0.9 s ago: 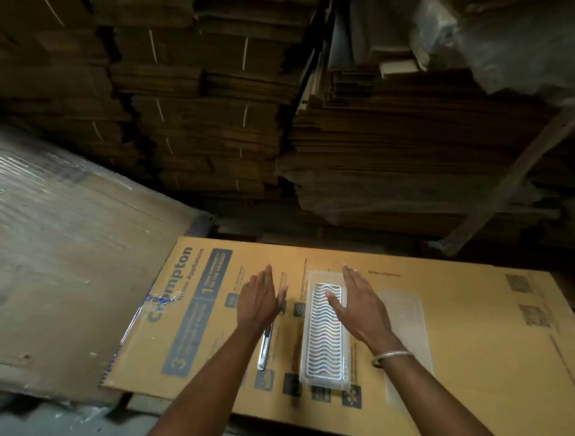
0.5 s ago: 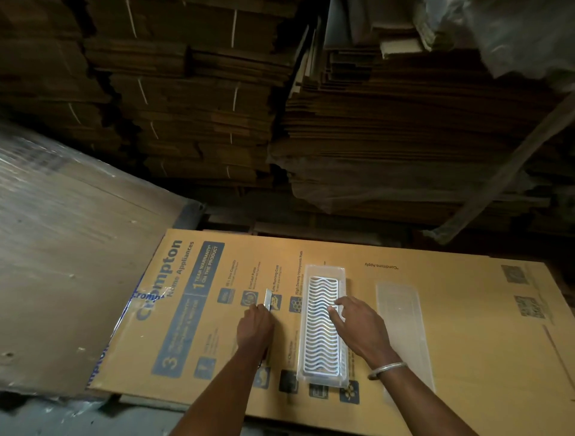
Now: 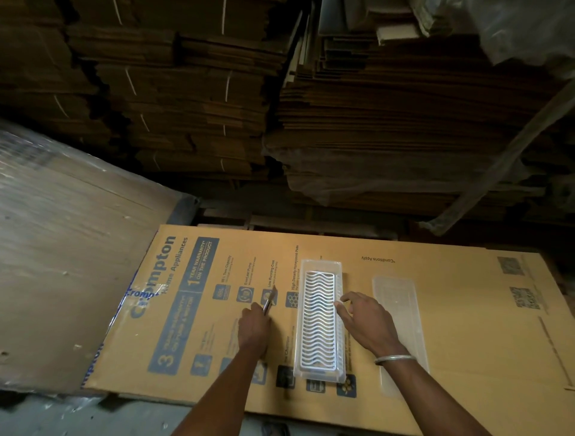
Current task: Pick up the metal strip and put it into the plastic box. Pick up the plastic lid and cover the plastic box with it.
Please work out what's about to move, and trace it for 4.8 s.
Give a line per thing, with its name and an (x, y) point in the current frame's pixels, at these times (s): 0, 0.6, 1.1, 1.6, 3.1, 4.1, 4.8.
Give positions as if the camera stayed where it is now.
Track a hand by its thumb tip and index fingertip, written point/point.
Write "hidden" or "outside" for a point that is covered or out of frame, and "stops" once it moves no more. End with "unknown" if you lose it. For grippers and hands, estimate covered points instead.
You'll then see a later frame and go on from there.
metal strip: (264, 316) (269, 301) (273, 304) (315, 302) (322, 319) hidden hidden
clear plastic lid: (401, 334) (401, 334) (401, 334) (401, 334) (401, 336) (321, 314) (319, 319)
left hand: (265, 318)/(260, 315) (269, 301)/(271, 283) (272, 310)/(271, 283) (311, 292)/(311, 290) (314, 303)/(316, 302) (308, 366)/(298, 336) (304, 380)/(299, 320)
right hand: (338, 301)/(341, 297) (339, 295)/(342, 300) (343, 299)/(346, 304) (364, 299)/(365, 306) (374, 346)/(412, 326) (296, 320)/(330, 285) (294, 330)/(330, 293)

